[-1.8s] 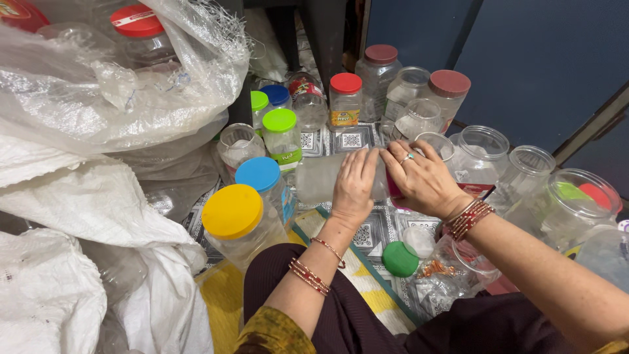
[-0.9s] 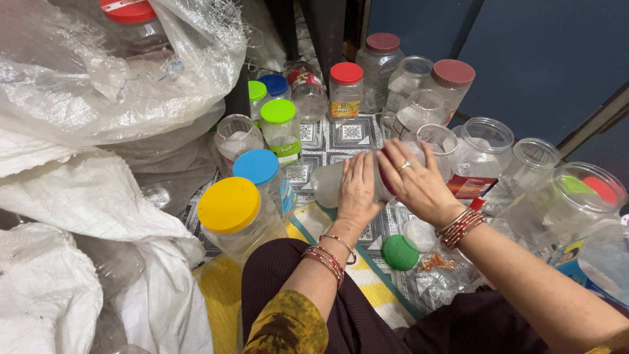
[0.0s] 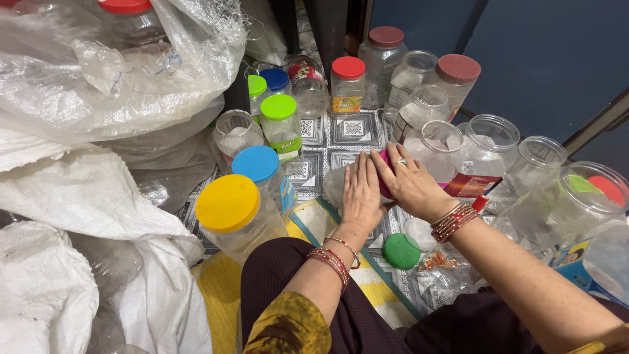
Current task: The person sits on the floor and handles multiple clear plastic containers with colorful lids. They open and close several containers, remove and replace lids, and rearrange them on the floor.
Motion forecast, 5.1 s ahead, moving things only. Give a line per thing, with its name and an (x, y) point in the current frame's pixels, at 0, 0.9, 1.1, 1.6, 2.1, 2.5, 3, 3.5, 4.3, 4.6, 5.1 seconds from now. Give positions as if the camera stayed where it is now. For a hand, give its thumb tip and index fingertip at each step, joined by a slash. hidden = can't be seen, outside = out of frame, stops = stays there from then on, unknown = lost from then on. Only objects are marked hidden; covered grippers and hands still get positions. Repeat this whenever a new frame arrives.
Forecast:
clear jar with magenta lid and orange handle: (362, 181) (348, 159) (347, 155) (338, 150) stops
left hand: (391, 206)/(369, 154) (354, 169)/(330, 145) (360, 174)/(329, 147) (354, 169)/(317, 144) (346, 162)/(311, 140) (355, 170)/(313, 145) (350, 164)/(315, 145) (361, 174)/(321, 142) (346, 156)/(318, 142) (352, 158)/(316, 140) (353, 163)/(317, 140)
right hand: (393, 187)/(376, 148) (348, 168)/(342, 138) (344, 162)/(343, 135) (332, 155)/(328, 133) (325, 155)/(325, 134) (332, 160)/(326, 138) (329, 158)/(328, 140) (334, 154)/(335, 134) (322, 151)/(326, 133) (325, 153)/(327, 135) (322, 151)/(329, 127)

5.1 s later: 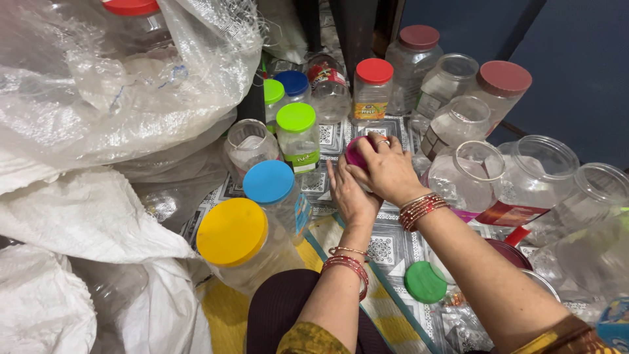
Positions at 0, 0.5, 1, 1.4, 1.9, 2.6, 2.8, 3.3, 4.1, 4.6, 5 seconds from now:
clear jar with magenta lid and orange handle: (365, 168) (363, 167) (362, 167) (364, 167) (365, 167) (367, 166) (372, 169) (377, 169) (380, 168) (380, 170) (386, 172)
left hand: (382, 182)/(344, 156) (373, 173)/(341, 157) (376, 176)/(340, 157) (380, 178)/(341, 154) (378, 177)/(343, 154) (376, 176)/(346, 154) (378, 172)/(355, 148) (386, 174)/(373, 143) (393, 180)/(379, 144) (395, 176)/(384, 147) (402, 180)/(393, 146)
right hand: (349, 170)/(358, 143) (346, 170)/(345, 146) (348, 172)/(344, 148) (352, 173)/(346, 147) (359, 178)/(346, 153) (359, 173)/(350, 152) (374, 169)/(366, 146) (389, 177)/(384, 151) (384, 201)/(388, 159) (372, 186)/(392, 158) (379, 188)/(402, 158)

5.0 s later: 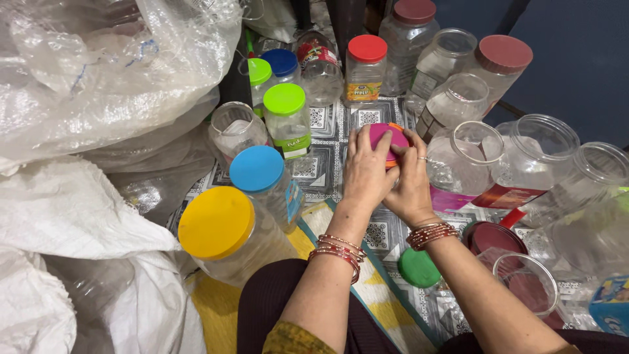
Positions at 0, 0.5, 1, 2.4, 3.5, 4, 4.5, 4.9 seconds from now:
left hand: (396, 166)/(387, 130) (398, 168)/(395, 129) (395, 162)/(395, 127) (397, 177)/(385, 125) (388, 190)/(345, 144) (382, 183)/(345, 147) (366, 172)/(345, 143) (381, 180)/(350, 144)
right hand: (373, 175)/(397, 142) (380, 171)/(398, 142) (384, 168)/(398, 143) (386, 178)/(397, 149) (367, 168)/(382, 127) (365, 171)/(360, 133) (369, 167)/(367, 131) (371, 171)/(368, 133)

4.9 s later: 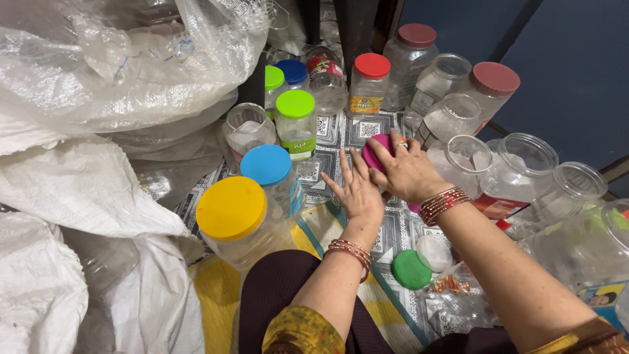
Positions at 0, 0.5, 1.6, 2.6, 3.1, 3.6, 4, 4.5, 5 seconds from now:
clear jar with magenta lid and orange handle: (378, 167) (378, 166) (381, 166) (367, 125) (345, 107) stops
small jar with red lid and orange label: (369, 86) (369, 86) (369, 86) (369, 86) (369, 86) (369, 86) (369, 86) (369, 87) (373, 100)
left hand: (381, 185)/(354, 149) (387, 192)/(356, 152) (391, 192)/(354, 146) (383, 166)/(354, 123) (379, 157)/(347, 114) (384, 158)/(353, 110) (392, 157)/(363, 107) stops
right hand: (373, 174)/(371, 139) (372, 173)/(371, 141) (383, 176)/(368, 148) (361, 128)/(363, 104) (340, 107)/(340, 86) (342, 83)/(342, 64) (380, 89)/(369, 69) (374, 92)/(371, 78) (359, 110)/(366, 98)

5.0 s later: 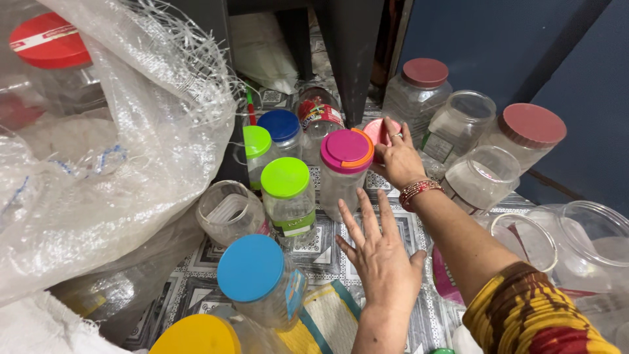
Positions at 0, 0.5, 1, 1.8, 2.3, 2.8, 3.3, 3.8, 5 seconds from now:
small jar with red lid and orange label: (381, 144) (388, 160) (407, 223) (414, 247) (413, 248) (411, 247) (407, 239) (404, 241) (406, 246)
left hand: (424, 255)/(377, 189) (415, 257)/(377, 192) (393, 267)/(381, 217) (383, 255)/(386, 220) (397, 284)/(385, 227) (398, 290)/(382, 226) (401, 288)/(378, 222) (404, 290)/(378, 220) (402, 294)/(380, 222)
right hand: (368, 167)/(375, 152) (382, 184)/(381, 166) (401, 258)/(405, 222) (414, 293)/(413, 224) (415, 290)/(409, 224) (409, 289)/(402, 224) (408, 279)/(398, 214) (412, 280)/(394, 213) (428, 290)/(385, 227)

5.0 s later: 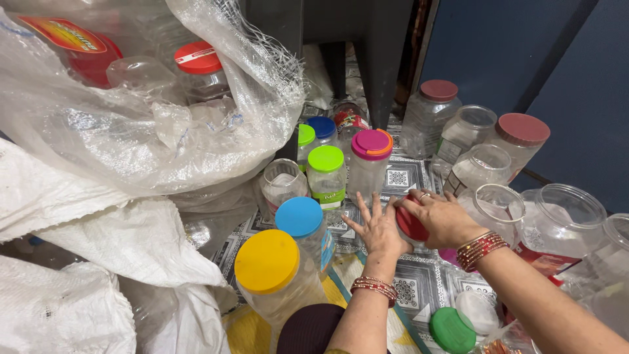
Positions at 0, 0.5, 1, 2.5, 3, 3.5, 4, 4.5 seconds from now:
small jar with red lid and orange label: (414, 222) (413, 219) (411, 219) (423, 239) stops
left hand: (409, 253)/(393, 198) (410, 248)/(391, 195) (407, 251)/(389, 196) (416, 264)/(395, 217) (413, 266)/(395, 218) (412, 264)/(396, 215) (414, 263)/(396, 216) (412, 262)/(394, 222)
right hand: (429, 246)/(397, 198) (404, 236)/(401, 195) (415, 245)/(394, 204) (418, 254)/(399, 220) (429, 256)/(405, 228) (417, 250)/(404, 220) (416, 245)/(407, 219) (412, 246)/(403, 217)

